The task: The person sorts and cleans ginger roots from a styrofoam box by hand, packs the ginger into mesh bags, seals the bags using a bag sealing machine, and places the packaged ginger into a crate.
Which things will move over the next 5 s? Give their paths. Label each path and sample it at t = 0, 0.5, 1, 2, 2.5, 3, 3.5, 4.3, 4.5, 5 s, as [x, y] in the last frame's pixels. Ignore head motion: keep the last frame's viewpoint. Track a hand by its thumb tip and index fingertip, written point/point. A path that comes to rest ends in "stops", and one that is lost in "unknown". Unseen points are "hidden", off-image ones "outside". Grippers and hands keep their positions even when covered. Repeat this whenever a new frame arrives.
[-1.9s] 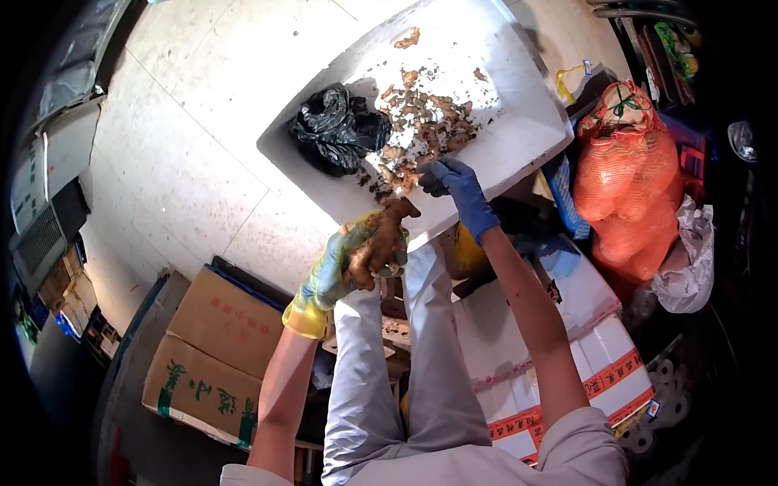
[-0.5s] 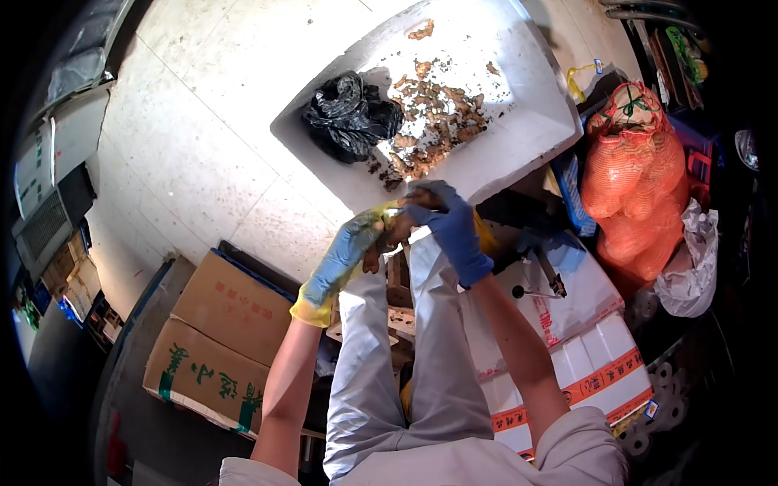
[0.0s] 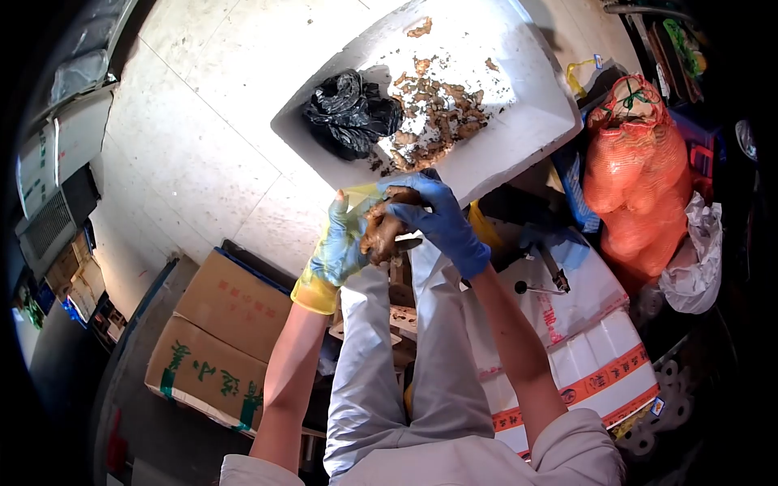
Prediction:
handful of ginger roots: [384, 228] [383, 203] [361, 189] [351, 413] hidden hidden hidden hidden hidden hidden
yellow mesh bag: [338, 249] [357, 223] [347, 210] [296, 402] hidden hidden hidden outside hidden hidden
left hand: [335, 189]/[394, 194] [379, 199]/[388, 176] [347, 184]/[357, 175] [259, 353]/[365, 306] unknown
right hand: [390, 212]/[389, 191] [471, 147]/[470, 147] [467, 121]/[469, 118] [352, 450]/[295, 428] unknown

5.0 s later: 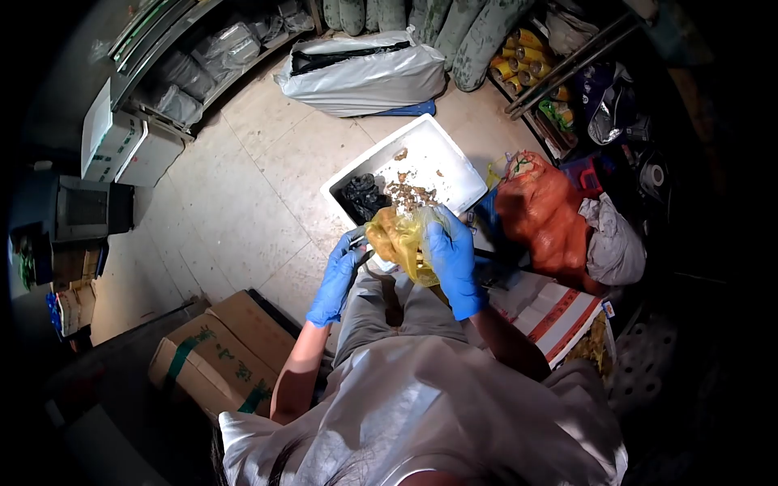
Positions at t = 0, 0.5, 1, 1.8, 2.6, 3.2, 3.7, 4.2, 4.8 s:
handful of ginger roots: [389, 234] [503, 227] [616, 311] [485, 407] [484, 306] hidden hidden hidden hidden
yellow mesh bag: [402, 241] [520, 218] [667, 262] [500, 403] [486, 309] [476, 280] [472, 267] [474, 263] [475, 248]
bag sealing machine lever with black knob: hidden hidden hidden hidden [483, 283] [483, 283] [493, 288] [472, 285] [439, 288]
left hand: [365, 249]/[369, 229] [509, 185]/[490, 180] unknown
right hand: [426, 222]/[423, 209] [565, 171]/[564, 179] [746, 216]/[736, 232] [563, 385]/[559, 373] [448, 361]/[445, 355] [483, 297]/[492, 292] [476, 283]/[477, 280] [448, 274]/[448, 275] [418, 259]/[419, 258]

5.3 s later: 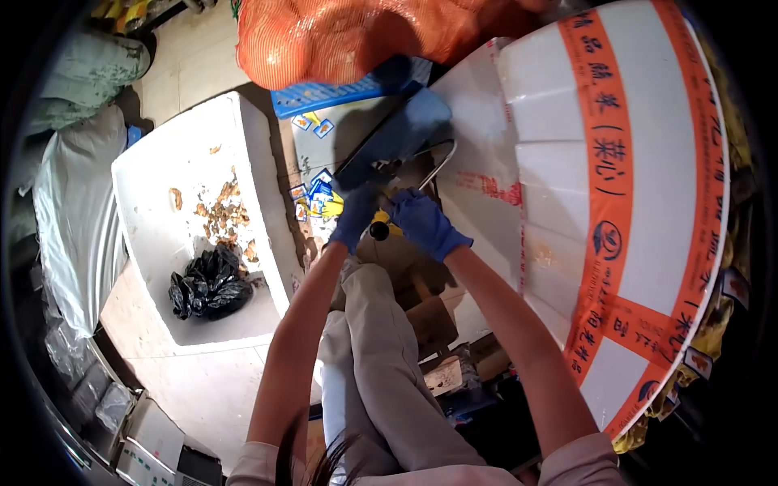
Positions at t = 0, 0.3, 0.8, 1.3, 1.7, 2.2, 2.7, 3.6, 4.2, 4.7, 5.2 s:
yellow mesh bag: [384, 192] [395, 262] hidden hidden hidden hidden hidden hidden hidden hidden hidden
yellow mesh bag: hidden hidden hidden hidden hidden hidden hidden [320, 188] [265, 352] [225, 399] [222, 427]
left hand: [374, 196]/[377, 190] [372, 252]/[373, 247] unknown
right hand: [395, 218]/[383, 201] [433, 270]/[449, 251] outside unknown

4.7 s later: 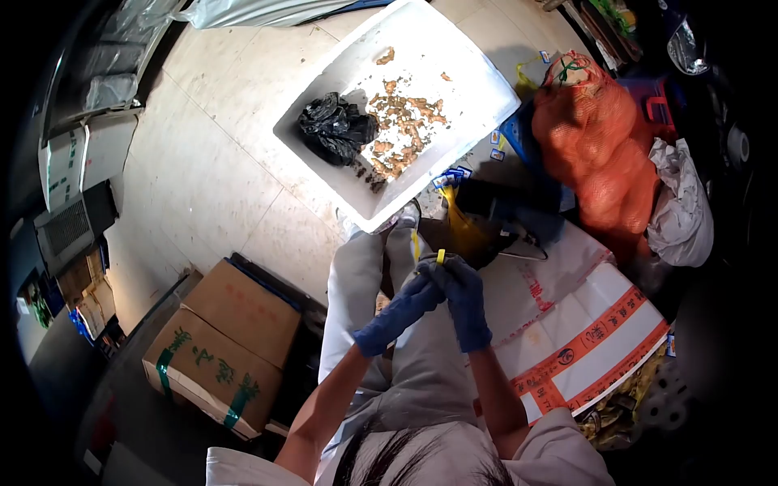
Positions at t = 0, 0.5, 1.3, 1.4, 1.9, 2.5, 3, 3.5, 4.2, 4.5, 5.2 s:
yellow mesh bag: [428, 255] [416, 268] [424, 253] [414, 240] [374, 337] hidden [123, 397] [193, 332] [239, 260] [257, 209] [302, 157]
left hand: [432, 283]/[443, 283] [400, 264]/[410, 261] [400, 276]/[400, 277] [384, 266]/[395, 262] [373, 345]/[379, 331] unknown
right hand: [437, 267]/[433, 264] [421, 251]/[416, 244] [438, 227]/[438, 223] [425, 223]/[426, 219] [389, 308]/[380, 296] unknown

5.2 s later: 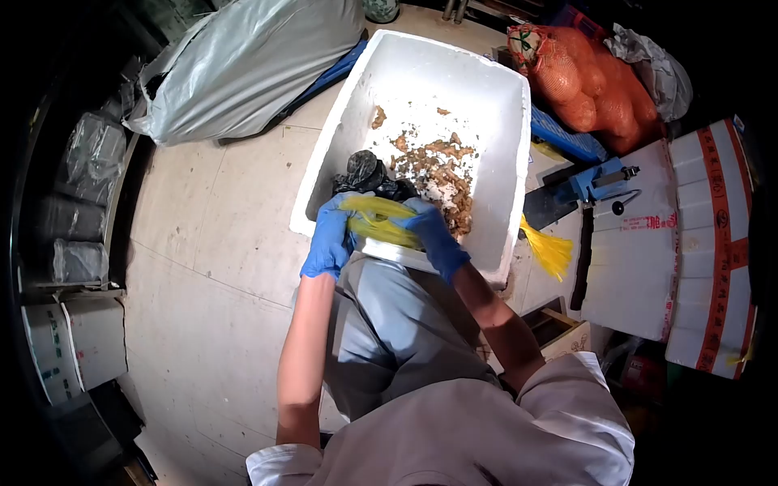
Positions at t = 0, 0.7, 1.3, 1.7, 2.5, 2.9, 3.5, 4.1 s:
yellow mesh bag: [381, 220] [405, 144] [413, 180] [419, 174] [436, 229] [434, 250] [404, 179] [383, 176]
left hand: [357, 199]/[369, 195] [380, 146]/[378, 129] [393, 167]/[402, 164] [399, 160]/[414, 159] [435, 238]/[437, 227] [459, 249]/[461, 231] [423, 135]/[416, 129] [406, 140]/[410, 138]
right hand: [395, 216]/[394, 213] [426, 135]/[415, 136] [433, 183]/[424, 177] [434, 167]/[429, 165] [450, 202]/[436, 196] [411, 263]/[396, 257] [423, 238]/[433, 216] [458, 248]/[449, 233]

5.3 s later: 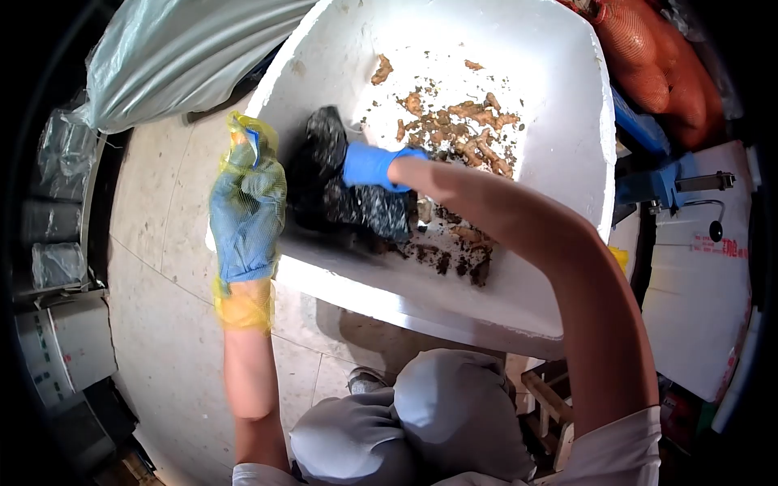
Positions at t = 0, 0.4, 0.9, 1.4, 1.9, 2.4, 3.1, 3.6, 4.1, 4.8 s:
yellow mesh bag: [247, 219] [245, 211] [252, 204] [252, 197] [255, 194] [258, 199] [252, 197] [254, 205] [254, 207] [266, 212]
black plastic bag: [340, 180] [426, 49] [457, 1] [387, 35] [372, 25] [372, 25] [423, 33] [384, 39] stops
small ginger piece: [382, 69] [382, 69] [382, 69] [382, 69] [373, 75] [374, 116] [384, 98] [384, 98] [384, 98] hidden
pile of ginger scraps: [459, 164] [459, 164] [459, 164] [459, 164] [459, 164] [459, 164] [459, 164] [446, 176] [438, 183] [432, 200]
left hand: [245, 149]/[242, 121] [241, 148]/[249, 130] [267, 145]/[266, 129] [280, 166]/[274, 141] [293, 181]/[278, 136] [280, 182]/[271, 148] [263, 158]/[262, 141] [284, 186]/[264, 145] [283, 182]/[265, 151] [297, 183]/[284, 150]
right hand: [363, 170]/[345, 165] [450, 26]/[438, 28] outside [392, 36]/[418, 26] [390, 69]/[381, 62] [388, 117]/[384, 112] [428, 67]/[424, 35] [464, 118]/[483, 96] [412, 134]/[415, 116] [453, 166]/[477, 169]

